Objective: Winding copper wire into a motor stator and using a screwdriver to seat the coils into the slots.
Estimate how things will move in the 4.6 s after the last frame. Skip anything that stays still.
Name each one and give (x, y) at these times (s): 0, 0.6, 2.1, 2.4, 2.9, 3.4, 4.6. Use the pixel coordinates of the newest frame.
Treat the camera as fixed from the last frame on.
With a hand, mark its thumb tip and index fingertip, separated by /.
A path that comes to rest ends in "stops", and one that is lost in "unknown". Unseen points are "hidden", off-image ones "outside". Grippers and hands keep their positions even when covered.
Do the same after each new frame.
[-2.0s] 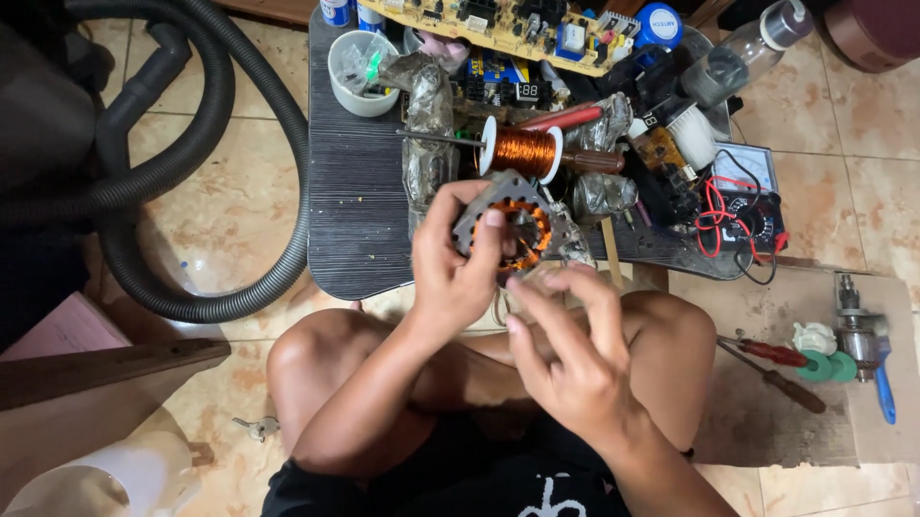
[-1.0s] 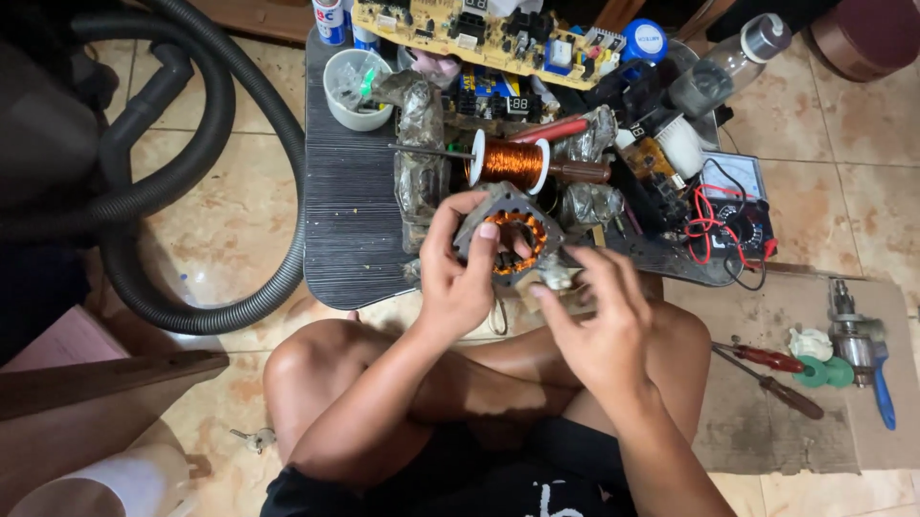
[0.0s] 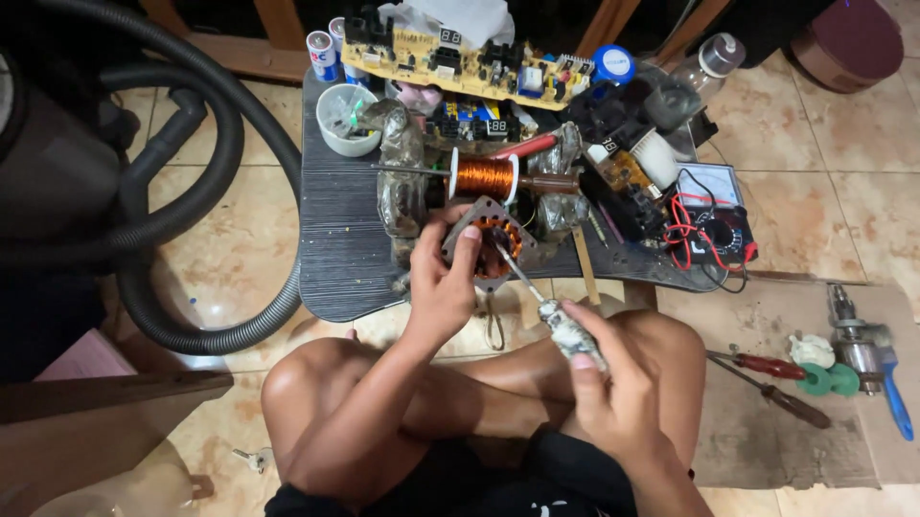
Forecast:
square metal motor stator with copper windings: (490, 244) (492, 248) (491, 241) (494, 242) (490, 240) (493, 241) (472, 240)
screwdriver with worn taped handle: (551, 309) (557, 320) (558, 325) (577, 315) (556, 322) (562, 318) (556, 271)
left hand: (473, 233)/(473, 211) (475, 240)/(480, 219) (490, 255)/(489, 214) (494, 257)/(491, 216) (488, 249)/(488, 210) (490, 252)/(491, 211) (445, 226)/(464, 191)
right hand: (573, 357)/(570, 310) (568, 363)/(566, 313) (571, 365)/(561, 316) (596, 353)/(574, 311) (559, 357)/(553, 307) (565, 351)/(558, 304) (568, 297)/(568, 259)

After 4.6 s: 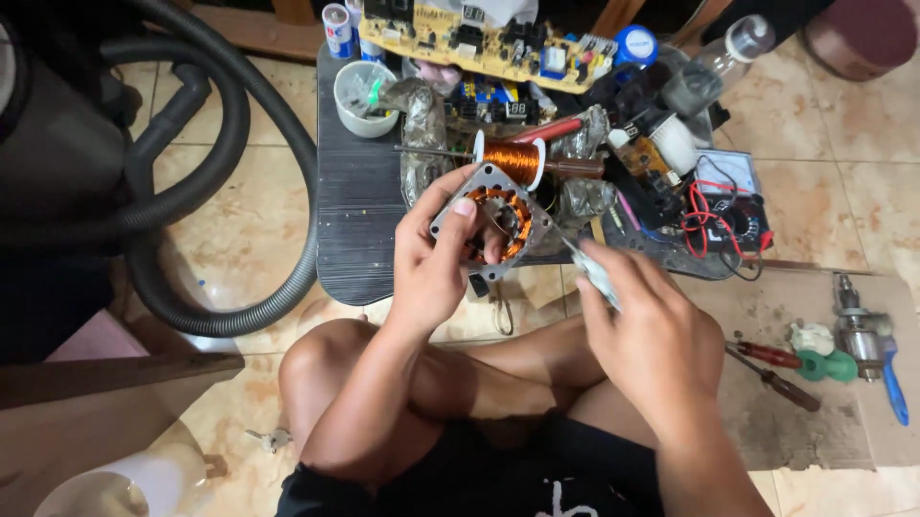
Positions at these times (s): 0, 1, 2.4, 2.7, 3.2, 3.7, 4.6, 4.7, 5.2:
square metal motor stator with copper windings: (492, 223) (572, 191) (545, 176) (543, 176) (551, 183) (541, 202) (528, 220) (538, 222) (528, 217)
left hand: (465, 207)/(483, 172) (553, 182)/(565, 148) (526, 168)/(528, 143) (524, 168)/(523, 145) (539, 180)/(533, 152) (508, 173)/(530, 171) (498, 181)/(522, 168) (510, 186)/(530, 173) (502, 181)/(524, 171)
right hand: (587, 282)/(589, 242) (587, 196)/(598, 153) (544, 222)/(550, 182) (545, 225)/(555, 182) (544, 222)/(541, 195) (595, 224)/(605, 172) (562, 244)/(550, 214) (548, 240)/(541, 215) (540, 247)/(532, 213)

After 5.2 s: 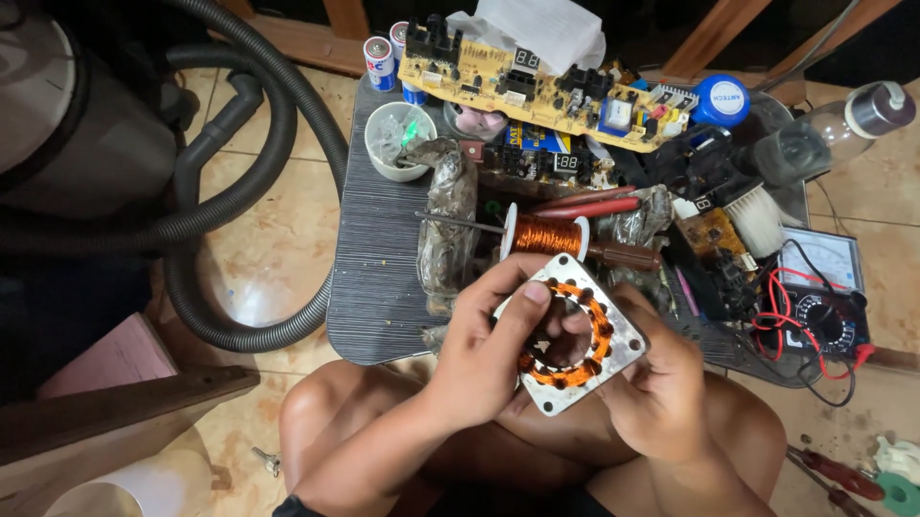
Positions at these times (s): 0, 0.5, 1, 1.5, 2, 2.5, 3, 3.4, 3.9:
square metal motor stator with copper windings: (568, 333) (596, 350) (607, 360) (607, 373) (502, 353) (468, 334) (565, 312) (609, 314) (572, 304)
left hand: (540, 294)/(571, 276) (557, 311)/(584, 302) (566, 324)/(590, 272) (566, 332)/(592, 286) (467, 353)/(462, 275) (431, 343)/(402, 275) (531, 319)/(507, 251) (584, 327)/(578, 263) (552, 326)/(549, 260)
right hand: (578, 366)/(574, 322) (594, 337)/(620, 325) (594, 335)/(625, 320) (591, 347)/(620, 335) (542, 370)/(551, 292) (525, 365)/(536, 339) (578, 325)/(596, 318) (602, 305)/(627, 322) (579, 293)/(593, 294)

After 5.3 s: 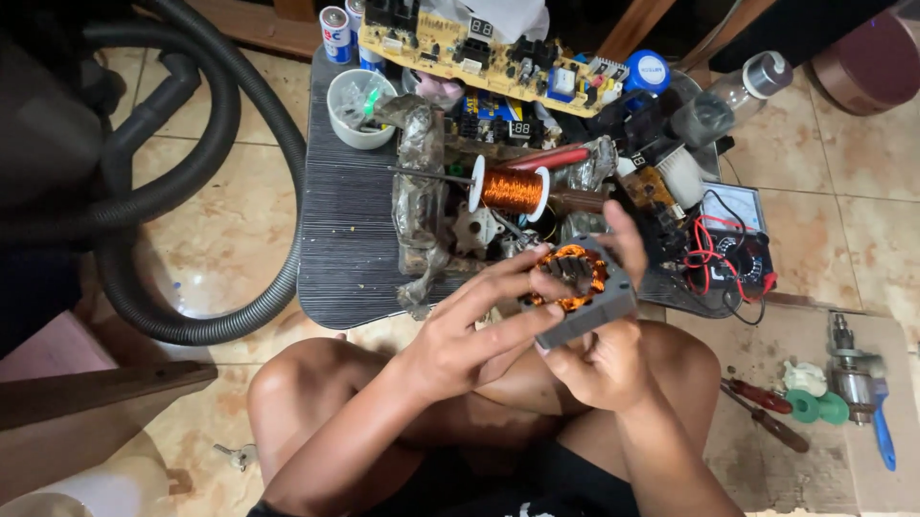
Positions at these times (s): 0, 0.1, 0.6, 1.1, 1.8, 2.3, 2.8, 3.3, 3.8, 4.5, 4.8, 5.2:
square metal motor stator with copper windings: (575, 289) (582, 292) (542, 267) (549, 276) (573, 303) (560, 288) (548, 288) (551, 293) (541, 301) (511, 260) stops
left hand: (542, 328)/(563, 315) (540, 332)/(561, 311) (508, 273)/(509, 231) (509, 281)/(519, 233) (567, 355)/(566, 342) (550, 335)/(561, 318) (542, 332)/(551, 311) (538, 329)/(553, 287) (525, 325)/(525, 285) (500, 281)/(472, 250) (495, 279)/(468, 254) (488, 269)/(473, 251)
right hand: (537, 331)/(529, 284) (538, 339)/(532, 280) (583, 299)/(596, 261) (553, 308)/(590, 219) (605, 364)/(578, 306) (590, 334)/(595, 334) (553, 329)/(558, 286) (565, 335)/(562, 298) (535, 325)/(573, 230) (530, 281)/(540, 272) (527, 289)/(526, 266) (536, 299)/(537, 284)

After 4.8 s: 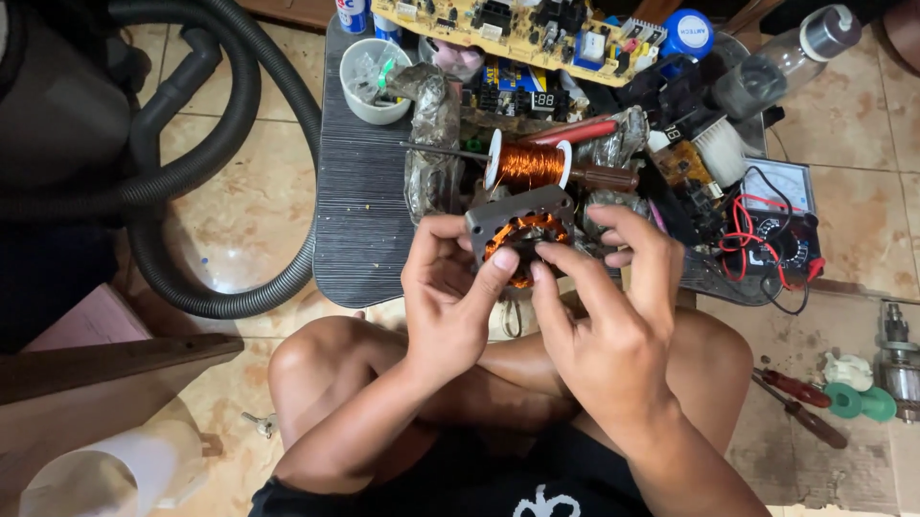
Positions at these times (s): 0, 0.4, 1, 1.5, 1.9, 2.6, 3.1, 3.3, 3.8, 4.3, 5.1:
square metal motor stator with copper windings: (522, 238) (520, 239) (525, 258) (538, 273) (543, 276) (544, 276) (550, 275) (551, 276) (561, 274) (569, 275) (586, 245)
left hand: (508, 261)/(480, 235) (500, 251)/(484, 232) (483, 242)/(490, 242) (504, 254)/(502, 262) (511, 257)/(505, 265) (505, 250)/(511, 267) (510, 249)/(521, 246) (524, 258)/(528, 251) (552, 292)/(529, 247) (590, 326)/(592, 333) (524, 286)/(546, 245)
right hand: (541, 273)/(541, 248) (551, 283)/(552, 268) (565, 300)/(588, 257) (557, 293)/(559, 281) (565, 290)/(555, 283) (585, 283)/(575, 277) (586, 276)/(577, 270) (588, 277)/(580, 271) (600, 314)/(598, 305) (619, 297)/(613, 254) (636, 259)/(638, 205)

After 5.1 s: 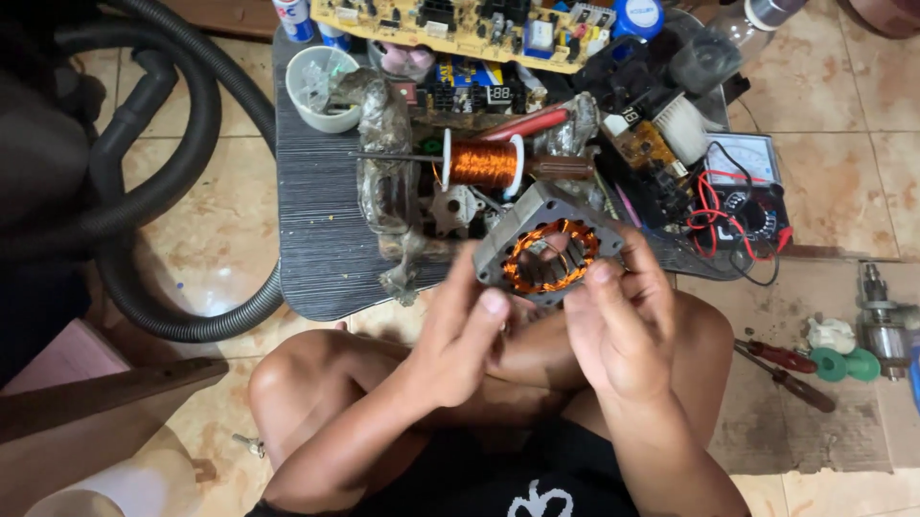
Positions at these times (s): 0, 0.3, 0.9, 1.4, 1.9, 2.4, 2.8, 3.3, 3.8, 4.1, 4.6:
square metal motor stator with copper windings: (549, 248) (510, 249) (457, 223) (462, 211) (476, 210) (486, 216) (490, 216) (513, 225) (516, 219) (515, 222) (528, 229)
screwdriver with worn taped handle: (496, 208) (496, 208) (496, 208) (524, 239) (602, 322) (580, 317) (585, 318) (579, 320) stops
left hand: (489, 293)/(515, 249) (513, 280)/(518, 272) (472, 252)/(476, 242) (472, 244)/(472, 251) (486, 253)/(471, 242) (495, 255)/(479, 232) (490, 248)/(467, 219) (498, 256)/(481, 220) (492, 257)/(481, 218) (491, 259)/(480, 226) (497, 262)/(489, 222)
right hand: (596, 261)/(598, 206) (558, 268)/(566, 226) (613, 266)/(642, 239) (544, 271)/(554, 241) (613, 359)/(626, 314) (598, 338)/(586, 312) (598, 343)/(587, 315) (595, 347)/(584, 316) (596, 355)/(584, 318) (595, 361)/(574, 317) (600, 353)/(578, 312)

